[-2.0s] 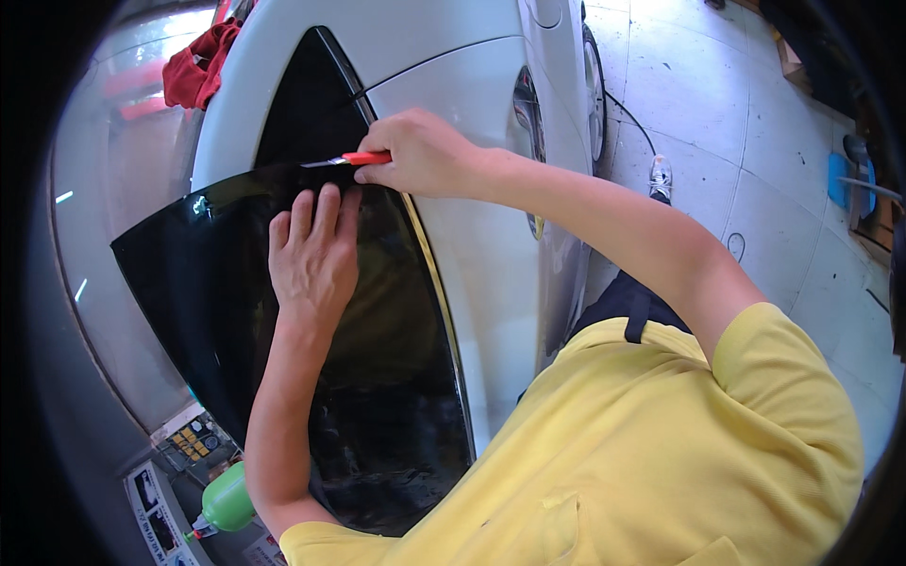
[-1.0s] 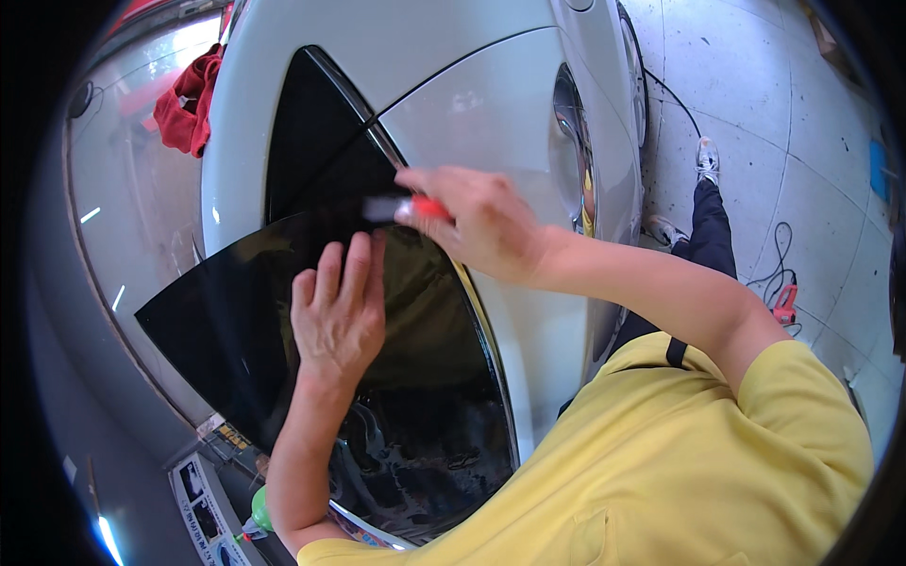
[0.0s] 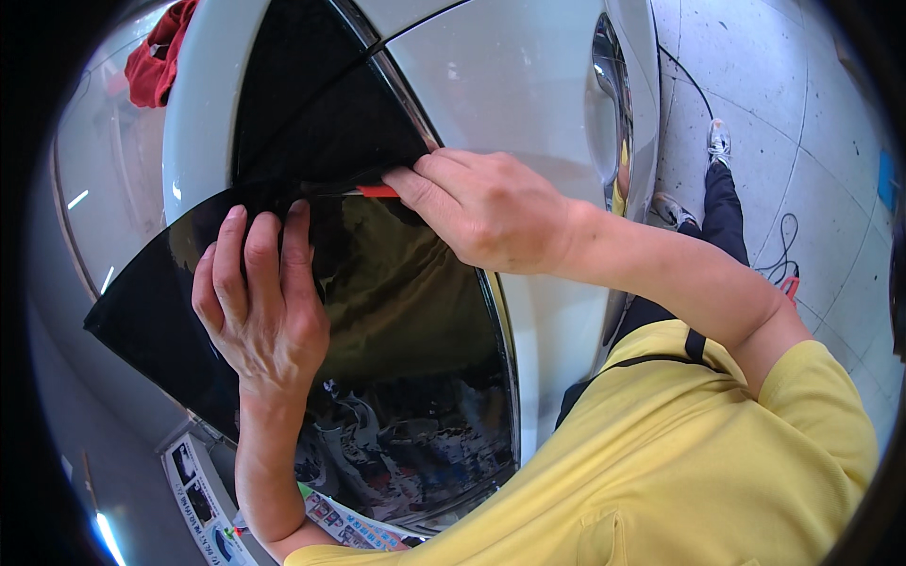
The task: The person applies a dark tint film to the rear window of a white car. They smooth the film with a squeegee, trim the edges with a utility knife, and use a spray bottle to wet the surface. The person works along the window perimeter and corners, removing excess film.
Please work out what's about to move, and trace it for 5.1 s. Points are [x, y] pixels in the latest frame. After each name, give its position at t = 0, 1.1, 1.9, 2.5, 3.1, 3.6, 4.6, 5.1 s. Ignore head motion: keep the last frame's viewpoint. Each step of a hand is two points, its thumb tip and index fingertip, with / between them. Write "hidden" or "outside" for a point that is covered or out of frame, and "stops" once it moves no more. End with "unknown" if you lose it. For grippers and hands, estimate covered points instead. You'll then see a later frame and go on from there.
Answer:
large dark tint film sheet: [340, 354] [338, 353] [344, 344] [348, 339] [335, 315] [352, 284] [355, 256] [325, 232]
red utility knife: [374, 191] [359, 191] [428, 179] [461, 177] [494, 114] [360, 81] [276, 204] [257, 161]
left hand: [298, 243]/[294, 208] [295, 239]/[293, 208] [290, 242]/[292, 204] [288, 240]/[291, 201] [421, 251]/[388, 227] [441, 186]/[450, 132] [365, 103]/[317, 64] [330, 102]/[281, 65]
right hand: [420, 209]/[399, 182] [412, 215]/[402, 193] [483, 206]/[455, 171] [519, 218]/[501, 191] [486, 139]/[487, 106] [398, 144]/[373, 104] [249, 185]/[254, 224] [214, 151]/[230, 187]

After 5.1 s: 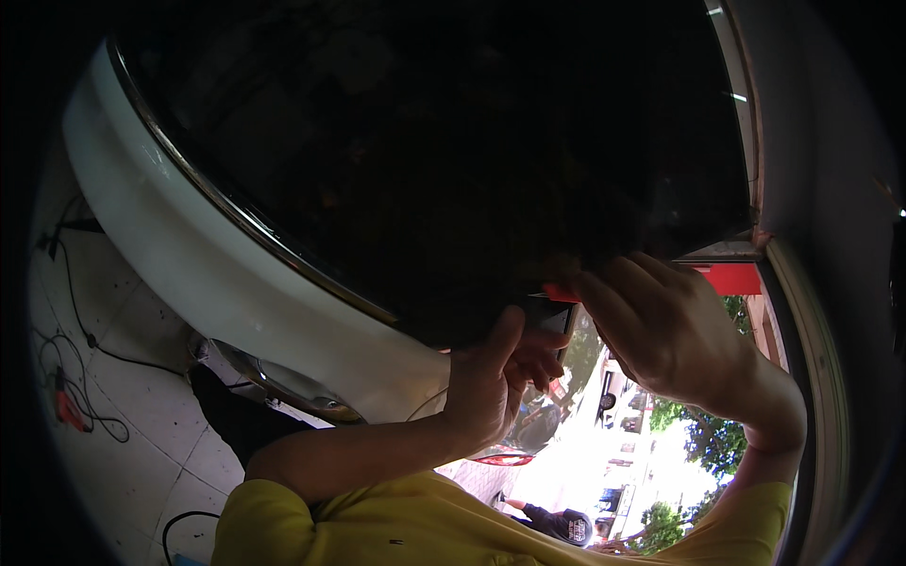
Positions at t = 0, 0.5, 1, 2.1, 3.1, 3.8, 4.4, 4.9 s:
large dark tint film sheet: [467, 156] [427, 150] [411, 147] [406, 138] [427, 129] [522, 67] stops
red utility knife: [559, 293] [554, 301] [551, 298] [555, 295] [585, 287] [536, 357] [503, 398] [316, 461]
narrow tint film offcut strip: hidden hidden hidden [471, 345] [486, 337] [525, 407] [157, 377] hidden
left hand: [500, 315]/[545, 329] [511, 319]/[546, 363] [513, 323]/[551, 339] [520, 327]/[552, 333] [519, 330]/[548, 337] [542, 425]/[563, 410] [142, 382]/[136, 378] unknown
right hand: [597, 308]/[586, 278] [595, 303]/[583, 278] [589, 300]/[582, 277] [593, 295]/[584, 276] [622, 290]/[608, 264] [728, 312]/[729, 294] [496, 419]/[485, 408] [313, 478]/[302, 461]

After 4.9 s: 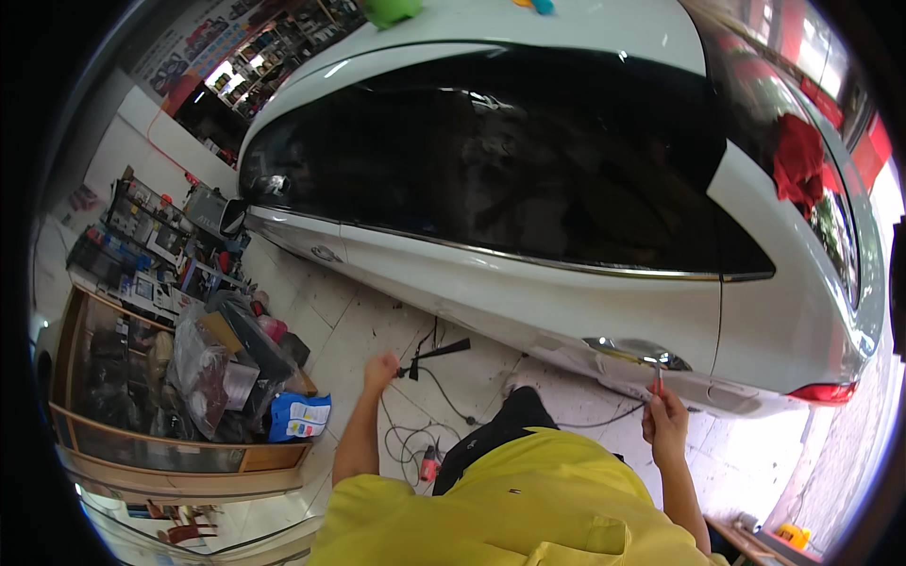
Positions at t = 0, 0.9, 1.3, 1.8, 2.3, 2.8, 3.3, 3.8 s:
large dark tint film sheet: [559, 163] [559, 163] [411, 142] [401, 140] [429, 146] [438, 162] [445, 175] [497, 168]
red utility knife: [657, 385] [462, 272] [442, 264] [403, 197] [388, 186] [455, 256] [514, 276] [655, 284]
left hand: [394, 360]/[393, 364] [328, 102]/[324, 89] [331, 105]/[326, 95] [333, 144]/[333, 134] [365, 201]/[357, 207] [365, 214]/[354, 226] [343, 219]/[340, 224] [349, 220]/[342, 226]
right hand: [655, 396]/[649, 389] [446, 274]/[444, 280] [426, 267]/[426, 272] [392, 198]/[397, 201] [380, 189]/[386, 187] [441, 249]/[447, 255] [523, 255]/[515, 265] [639, 261]/[635, 272]

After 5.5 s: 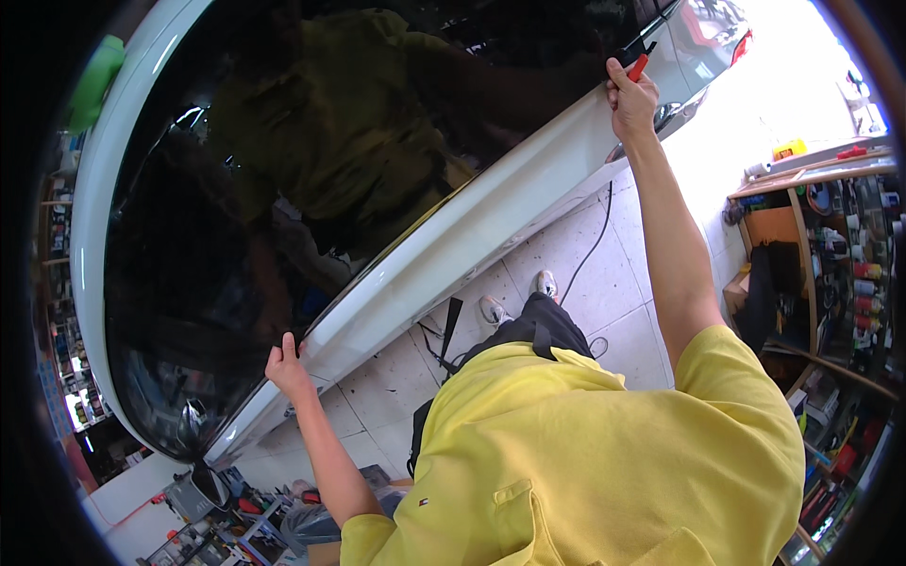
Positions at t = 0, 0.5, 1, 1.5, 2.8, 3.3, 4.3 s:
large dark tint film sheet: [375, 127] [357, 119] [335, 122] [350, 163] [356, 107] [378, 73] [416, 35]
red utility knife: [638, 67] [641, 69] [644, 65] [648, 57] [651, 62] [662, 40] outside
left hand: [285, 331]/[290, 358] [291, 328]/[296, 358] [293, 325]/[299, 353] [287, 334]/[292, 354] [294, 330]/[299, 352] [249, 335]/[247, 338] unknown
right hand: [607, 58]/[618, 76] [615, 61]/[625, 74] [618, 55]/[627, 70] [621, 51]/[625, 66] [627, 50]/[635, 63] [638, 26]/[636, 32] outside

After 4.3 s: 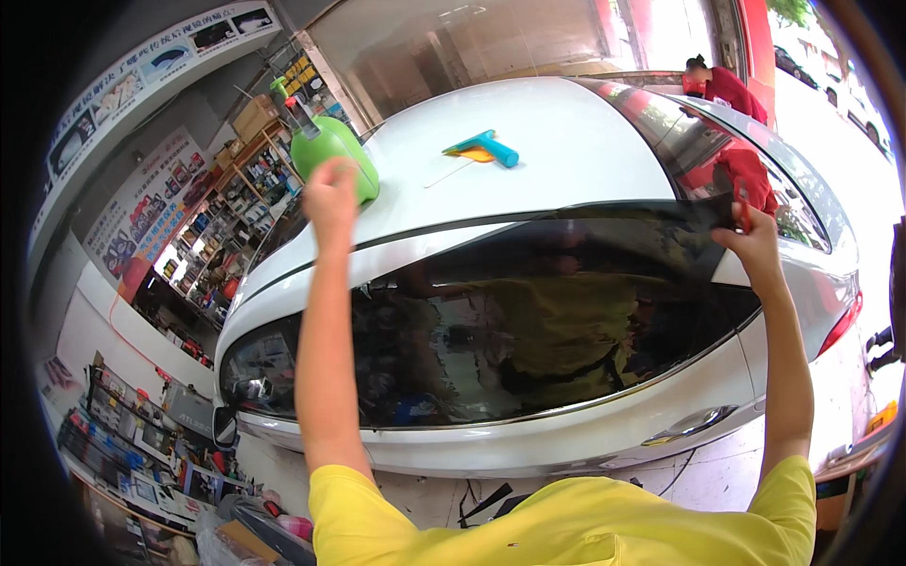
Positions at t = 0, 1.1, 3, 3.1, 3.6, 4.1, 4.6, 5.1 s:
large dark tint film sheet: [545, 311] [533, 397] [528, 322] [521, 318] [509, 318] [537, 318] [577, 308] [552, 337]
red utility knife: [743, 209] [760, 419] [768, 223] [765, 221] [727, 190] [728, 198] [747, 222] [655, 261]
green pump spray bottle: [334, 156] [289, 414] [268, 174] [294, 176] [333, 153] [347, 166] stops
left hand: [356, 161]/[345, 159] [145, 241]/[186, 287] [205, 69]/[214, 97] [232, 81]/[242, 105] [293, 95]/[286, 113] [286, 140]/[279, 123] [643, 213]/[632, 189] [659, 229]/[644, 212]
right hand: [714, 234]/[723, 225] [729, 407]/[731, 403] [733, 230]/[741, 229] [731, 226]/[742, 229] [701, 208]/[713, 203] [698, 214]/[705, 198] [724, 218]/[735, 216] [662, 286]/[666, 271]

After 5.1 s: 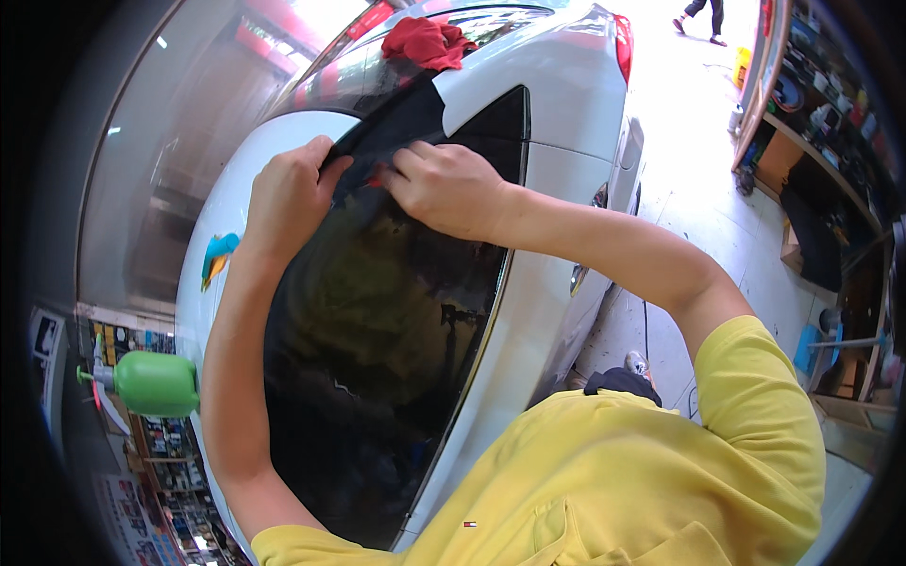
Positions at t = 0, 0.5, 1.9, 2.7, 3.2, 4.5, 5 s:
large dark tint film sheet: [382, 325] [381, 315] [371, 347] [371, 334] [371, 334] [343, 408] [380, 335]
red utility knife: [377, 180] [367, 184] [360, 253] [365, 370] [467, 88] [527, 148] [542, 194]
wide tint film offcut piece: hidden hidden [391, 140] [158, 185] [562, 506] hidden hidden
left hand: [348, 157]/[324, 161] [340, 161]/[320, 168] [343, 156]/[327, 159] [162, 295]/[154, 267] [570, 514]/[573, 521] [266, 493]/[258, 493] [328, 510]/[328, 512]
right hand: [404, 189]/[394, 175] [388, 196]/[391, 182] [347, 214]/[337, 224] [372, 379]/[360, 377] [452, 103]/[448, 86] [502, 167]/[513, 167] [518, 211]/[527, 219]

